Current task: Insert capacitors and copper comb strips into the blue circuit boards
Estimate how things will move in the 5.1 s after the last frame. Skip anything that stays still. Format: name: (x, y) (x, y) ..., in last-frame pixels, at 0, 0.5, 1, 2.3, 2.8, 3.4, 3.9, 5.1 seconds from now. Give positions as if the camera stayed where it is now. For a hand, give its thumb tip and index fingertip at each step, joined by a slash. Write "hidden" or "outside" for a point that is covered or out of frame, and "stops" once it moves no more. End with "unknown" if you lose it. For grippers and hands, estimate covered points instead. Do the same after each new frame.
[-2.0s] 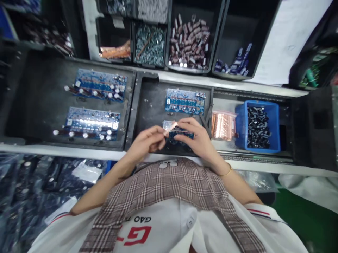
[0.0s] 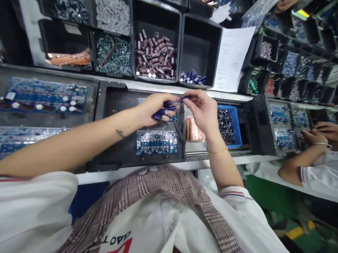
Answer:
handful of blue capacitors: (164, 112) (158, 144) (159, 133) (160, 133) (160, 135) (159, 135) (164, 140) (154, 144)
left hand: (178, 104)/(183, 102) (165, 136)/(174, 134) (163, 120)/(165, 126) (170, 126)/(171, 129) (166, 124)/(172, 124) (168, 124)/(171, 123) (171, 127)/(173, 126) (161, 133)/(161, 138)
right hand: (187, 101)/(184, 96) (176, 111)/(170, 113) (177, 121)/(176, 121) (173, 121)/(166, 116) (178, 114)/(176, 113) (175, 114)/(174, 113) (177, 123)/(174, 121) (195, 88)/(191, 78)

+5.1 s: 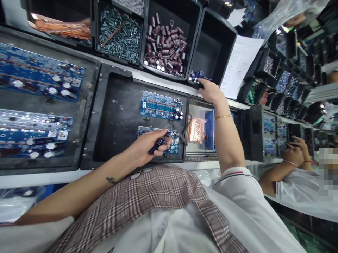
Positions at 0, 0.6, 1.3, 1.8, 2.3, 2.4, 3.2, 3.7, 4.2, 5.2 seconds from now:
handful of blue capacitors: (160, 143) (160, 171) (161, 169) (164, 175) (164, 172) (164, 172) (164, 170) (166, 159) hidden hidden
left hand: (168, 132)/(168, 138) (170, 161)/(172, 164) (169, 157)/(171, 164) (173, 169)/(178, 172) (172, 165)/(175, 167) (171, 162)/(173, 168) (172, 163)/(173, 164) (170, 150)/(172, 158) (185, 71)/(178, 60) unknown
right hand: (202, 90)/(199, 79) (179, 149)/(173, 147) (176, 149)/(171, 144) (177, 154)/(174, 150) (177, 156)/(172, 151) (177, 158)/(172, 152) (182, 150)/(178, 146) (183, 155)/(175, 151) (200, 148)/(203, 142) (185, 157)/(183, 153)

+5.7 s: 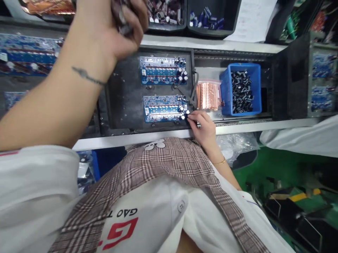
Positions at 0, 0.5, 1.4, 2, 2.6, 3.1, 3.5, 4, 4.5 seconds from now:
handful of brown capacitors: hidden (147, 113) (143, 102) (144, 101) (140, 101) (137, 100) (136, 102) (134, 99) (129, 98)
right hand: (191, 120)/(188, 119) (181, 115)/(173, 107) (165, 77)/(163, 78) (156, 74)/(151, 76) (153, 75)/(150, 78) (153, 75)/(150, 78) (152, 76)/(149, 79) (139, 77)/(138, 78) (138, 78)/(136, 80)

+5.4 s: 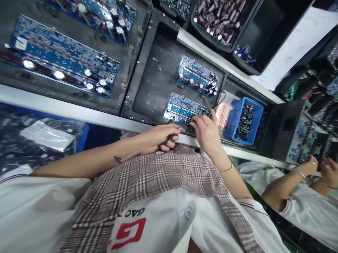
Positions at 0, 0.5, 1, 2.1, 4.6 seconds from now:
black tray with two circuit boards: (174, 81) (174, 81) (174, 81) (174, 81) outside
left hand: (183, 132)/(183, 133) (177, 128)/(181, 136) (178, 127)/(178, 137) (171, 127)/(177, 136) unknown
right hand: (192, 123)/(190, 119) (191, 124)/(189, 119) (189, 126)/(187, 120) (180, 125)/(175, 118) (106, 72)/(134, 28)

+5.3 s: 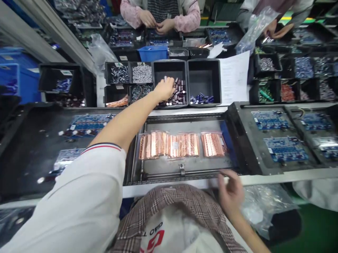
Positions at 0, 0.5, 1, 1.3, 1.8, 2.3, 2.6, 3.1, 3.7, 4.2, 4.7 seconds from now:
handful of brown capacitors: hidden hidden hidden (155, 125) (153, 164) (161, 166) (159, 161) (153, 159) (153, 161) (150, 162) (148, 161)
black tray with two circuit boards: (269, 137) (268, 138) (204, 145) (170, 149) (157, 139) stops
right hand: (216, 176)/(220, 169) (249, 179)/(271, 173) (209, 202)/(196, 178) (167, 216)/(157, 185) (176, 141)/(170, 139) (180, 130)/(176, 130) (175, 137)/(169, 131) (171, 130)/(167, 132) (159, 143)/(152, 139) (160, 132)/(158, 132) (158, 133)/(156, 134)

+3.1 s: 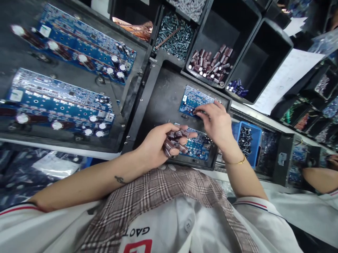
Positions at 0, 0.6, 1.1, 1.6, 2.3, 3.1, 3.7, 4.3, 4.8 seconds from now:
handful of brown capacitors: (176, 141) (174, 143) (171, 143) (169, 141) (173, 198) (171, 182) (164, 190) (159, 186) (224, 53)
left hand: (181, 130)/(187, 128) (179, 122)/(183, 133) (178, 129)/(184, 134) (177, 127)/(178, 128) (187, 186)/(194, 186) (180, 165)/(184, 178) (174, 171)/(178, 186) (172, 167)/(173, 179) (257, 11)/(242, 47)
right hand: (200, 112)/(193, 112) (188, 125)/(181, 116) (188, 109)/(183, 108) (186, 109)/(180, 108) (197, 158)/(195, 155) (187, 169)/(183, 162) (183, 162)/(181, 155) (177, 154)/(172, 149) (176, 155)/(171, 149)

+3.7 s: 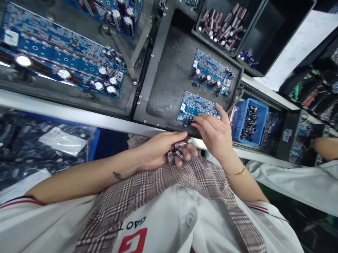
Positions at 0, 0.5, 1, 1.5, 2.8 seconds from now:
handful of brown capacitors: (179, 150) (173, 148) outside hidden hidden
left hand: (188, 133)/(193, 145) (185, 129)/(187, 140) outside (255, 62)/(258, 52) (260, 51)/(260, 51)
right hand: (196, 126)/(193, 119) (189, 119)/(184, 114) (189, 119)/(183, 114) (265, 67)/(256, 70) (259, 56)/(257, 56)

